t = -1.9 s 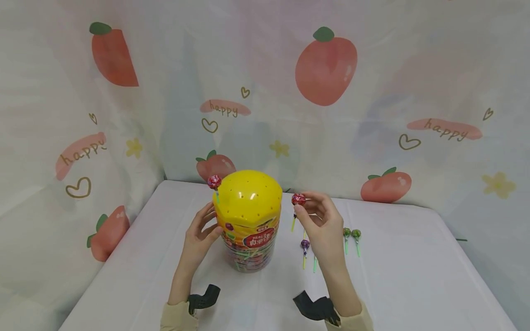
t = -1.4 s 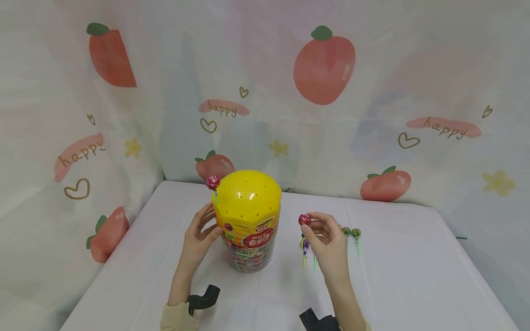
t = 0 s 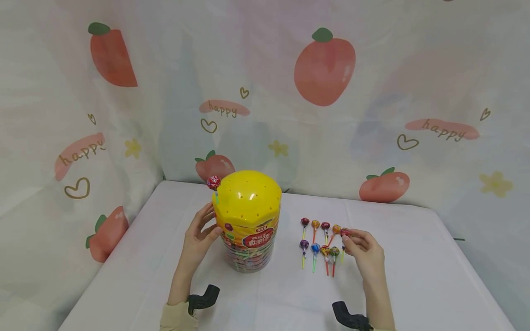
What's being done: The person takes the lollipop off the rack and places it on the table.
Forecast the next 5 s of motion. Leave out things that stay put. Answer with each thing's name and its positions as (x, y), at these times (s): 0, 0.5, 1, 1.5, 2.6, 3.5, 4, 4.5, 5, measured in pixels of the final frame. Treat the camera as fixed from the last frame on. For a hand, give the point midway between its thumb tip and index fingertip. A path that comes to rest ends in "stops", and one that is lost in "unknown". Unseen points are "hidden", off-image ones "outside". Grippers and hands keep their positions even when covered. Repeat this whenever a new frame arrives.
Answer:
red lollipop with yellow stick: (344, 237) (352, 247) (348, 254) (348, 256) stops
right hand: (354, 231) (362, 242) (358, 251) (358, 254) (361, 250) (354, 230) (323, 216) (301, 204) (282, 198)

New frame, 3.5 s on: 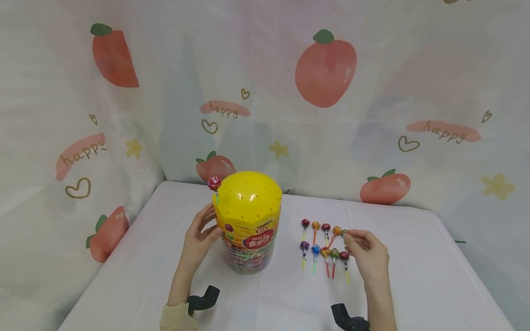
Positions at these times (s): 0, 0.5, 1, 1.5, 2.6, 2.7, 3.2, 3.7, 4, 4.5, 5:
red lollipop with green stick: (215, 185) (215, 185) (215, 185) (215, 185) (215, 185) (215, 185) (215, 184) (217, 182) (216, 181) (231, 178) (268, 180)
right hand: (354, 232) (324, 217) (301, 205) (282, 199) (234, 190) (232, 188) (225, 184) (225, 183) (225, 182) (240, 179) (276, 180)

